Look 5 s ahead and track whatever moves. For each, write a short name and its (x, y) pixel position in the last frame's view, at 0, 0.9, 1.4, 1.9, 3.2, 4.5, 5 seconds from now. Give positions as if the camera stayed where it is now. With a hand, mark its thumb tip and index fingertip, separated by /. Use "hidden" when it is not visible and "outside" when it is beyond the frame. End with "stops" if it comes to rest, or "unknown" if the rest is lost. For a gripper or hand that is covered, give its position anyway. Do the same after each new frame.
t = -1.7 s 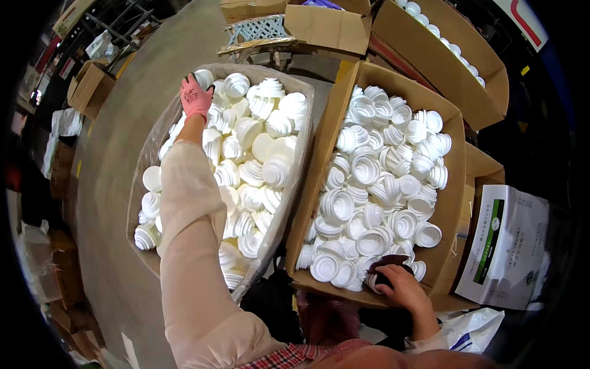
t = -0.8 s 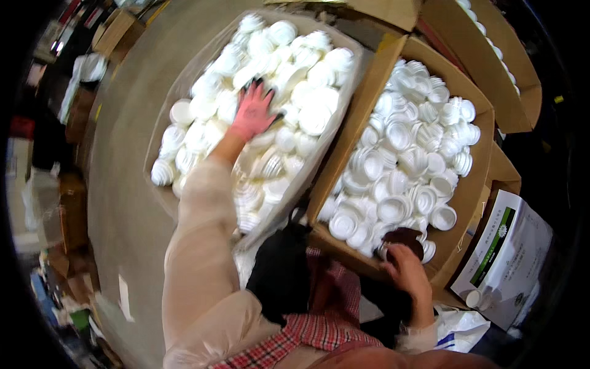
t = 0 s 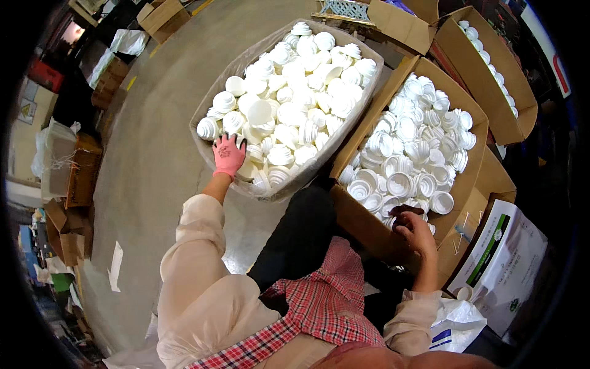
brown cloth: (404, 213) (406, 213) (410, 225) (410, 225) (410, 225) (410, 225) (407, 217)
shallow white plastic lid: (465, 293) (465, 293) (465, 293) (479, 304) (414, 208) (427, 186) (425, 179)
left hand: (251, 145)/(242, 135) (295, 163)/(300, 148) (396, 199)/(407, 185) (391, 204)/(401, 195) (398, 203)/(412, 186) (406, 166)/(416, 163) (416, 198)/(415, 156)
right hand: (400, 230)/(404, 216) (399, 231)/(401, 219) (477, 245)/(484, 238) (463, 285)/(472, 281) (427, 196)/(421, 194) (463, 301)/(474, 296) (411, 224)/(417, 220)

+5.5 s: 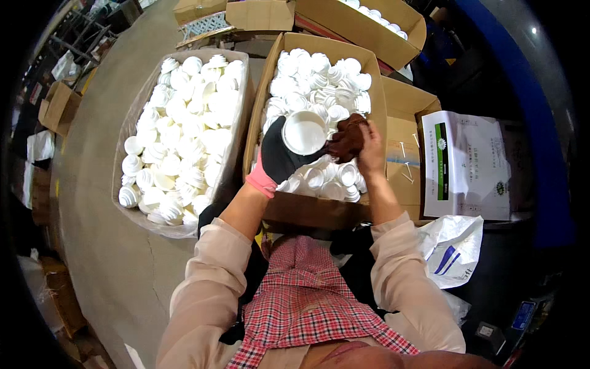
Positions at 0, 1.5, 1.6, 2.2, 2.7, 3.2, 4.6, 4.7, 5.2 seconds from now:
brown cloth: (347, 138) (315, 183) (314, 183) (305, 165) (327, 164) (321, 179) stops
shallow white plastic lid: (304, 133) (296, 181) stops
shallow white plastic lid: hidden (297, 156) (299, 153) (299, 136) (319, 157) (286, 130) (309, 141) stops
ribbed white plastic cone: hidden hidden hidden hidden hidden (340, 143) (327, 142) stops
left hand: (317, 154)/(304, 122) (293, 161)/(287, 156) (293, 155)/(287, 150) (296, 135)/(299, 121) (312, 134)/(337, 146) (257, 111)/(294, 111) (328, 158)/(320, 118) (328, 158)/(320, 118) (324, 162)/(317, 117)
right hand: (356, 127)/(351, 122) (314, 180)/(306, 170) (313, 179)/(305, 172) (312, 165)/(308, 154) (332, 148)/(329, 141) (344, 153)/(348, 141) (327, 163)/(337, 129) stops

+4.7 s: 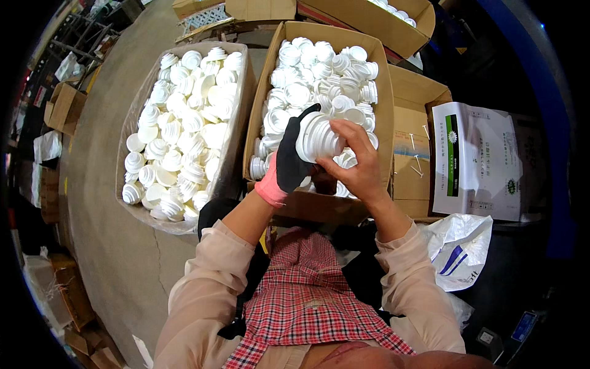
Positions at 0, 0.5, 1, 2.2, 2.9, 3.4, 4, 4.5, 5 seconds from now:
shallow white plastic lid: (295, 175) (295, 175) (295, 175) (295, 175) (301, 130) (293, 120) (299, 133) (296, 139) (299, 139)
shallow white plastic lid: (305, 137) (303, 137) (335, 146) hidden hidden hidden hidden hidden hidden
ribbed white plastic cone: hidden hidden hidden hidden (342, 136) (342, 136) (344, 128) (313, 141) (316, 141)
left hand: (325, 155)/(316, 112) (321, 159)/(312, 110) (335, 154)/(331, 128) (227, 117)/(242, 109) (288, 140)/(288, 125) (276, 117)/(299, 106) (314, 149)/(302, 113) (318, 157)/(301, 110) (318, 154)/(306, 110)
right hand: (323, 161)/(333, 124) (319, 161)/(330, 125) (358, 121)/(344, 129) (323, 157)/(327, 143) (341, 149)/(342, 137) (349, 153)/(346, 148) (333, 155)/(351, 108) (307, 165)/(321, 124) (310, 166)/(324, 125)

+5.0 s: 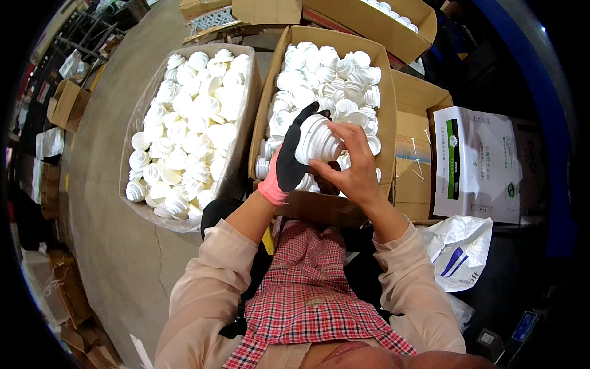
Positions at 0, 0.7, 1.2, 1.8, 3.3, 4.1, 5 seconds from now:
shallow white plastic lid: (306, 139) (335, 144) (314, 133) hidden hidden hidden hidden
ribbed white plastic cone: (323, 141) (335, 143) (317, 131) hidden hidden hidden hidden
left hand: (325, 153)/(314, 111) (336, 157)/(328, 125) (300, 125)/(316, 122) (218, 127)/(228, 111) outside outside (302, 156)/(302, 152)
right hand: (317, 164)/(332, 125) (369, 120)/(346, 128) (337, 146)/(337, 116) (332, 152)/(330, 131) (362, 179)/(363, 173) (360, 184)/(361, 178) (380, 190)/(384, 189)

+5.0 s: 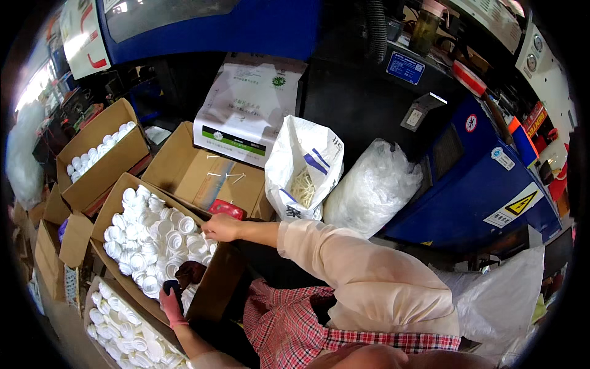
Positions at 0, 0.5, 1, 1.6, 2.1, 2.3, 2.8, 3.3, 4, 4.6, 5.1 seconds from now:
shallow white plastic lid: hidden hidden hidden hidden hidden hidden hidden (244, 218) (209, 191) (145, 267) (148, 262)
shallow white plastic lid: hidden hidden hidden hidden hidden hidden hidden (246, 200) (213, 232) (173, 273) (167, 266)
left hand: (173, 287)/(172, 285) (181, 280)/(180, 277) (184, 273)/(185, 272) (170, 299)/(175, 296) (177, 309)/(177, 306) (183, 304)/(180, 300) (182, 293)/(175, 286) (181, 285)/(173, 276) (191, 271)/(179, 263) (143, 269)/(138, 273) (153, 271)/(139, 271)
right hand: (205, 240)/(207, 235) (201, 239)/(203, 234) (206, 239)/(206, 235) (216, 253)/(217, 249) (214, 264)/(213, 258) (215, 262)/(215, 257) (206, 257)/(205, 253) (248, 201)/(245, 194) (214, 183)/(217, 183) (159, 259)/(168, 262) (159, 254)/(167, 252)

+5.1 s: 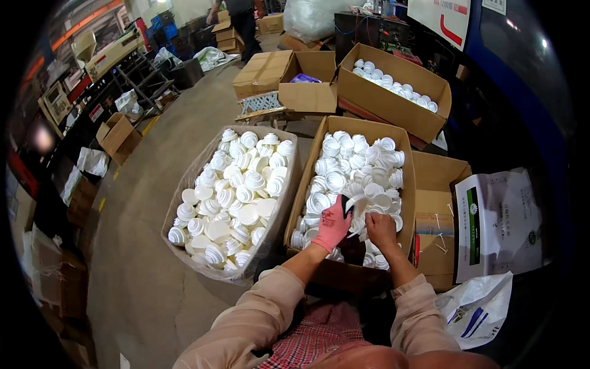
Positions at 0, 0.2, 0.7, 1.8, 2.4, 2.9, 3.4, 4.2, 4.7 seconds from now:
brown cloth: (351, 248) (351, 248) (351, 248) (353, 246) (351, 222) (337, 223) (365, 241) (346, 219) (330, 215)
shallow white plastic lid: (356, 207) (373, 211) (373, 211) (373, 211) (373, 211) (373, 211) (373, 211) (373, 211) hidden
shallow white plastic lid: (358, 226) (366, 226) (355, 209) (336, 206) (333, 207) (341, 207) (316, 196) (318, 208) (322, 197)
left hand: (346, 213)/(339, 197) (336, 202)/(325, 183) (366, 213)/(364, 198) (331, 203)/(338, 189) (345, 217)/(337, 192) (324, 197)/(344, 202) (297, 186)/(318, 181) (315, 198)/(313, 196) (306, 187)/(327, 182)
right hand: (368, 216)/(371, 223) (377, 210)/(376, 217) (378, 206)/(371, 206) (363, 246)/(373, 239) (360, 213)/(358, 204) (341, 238)/(335, 229) (361, 234)/(358, 230) (354, 213)/(353, 202) (339, 226)/(336, 215)

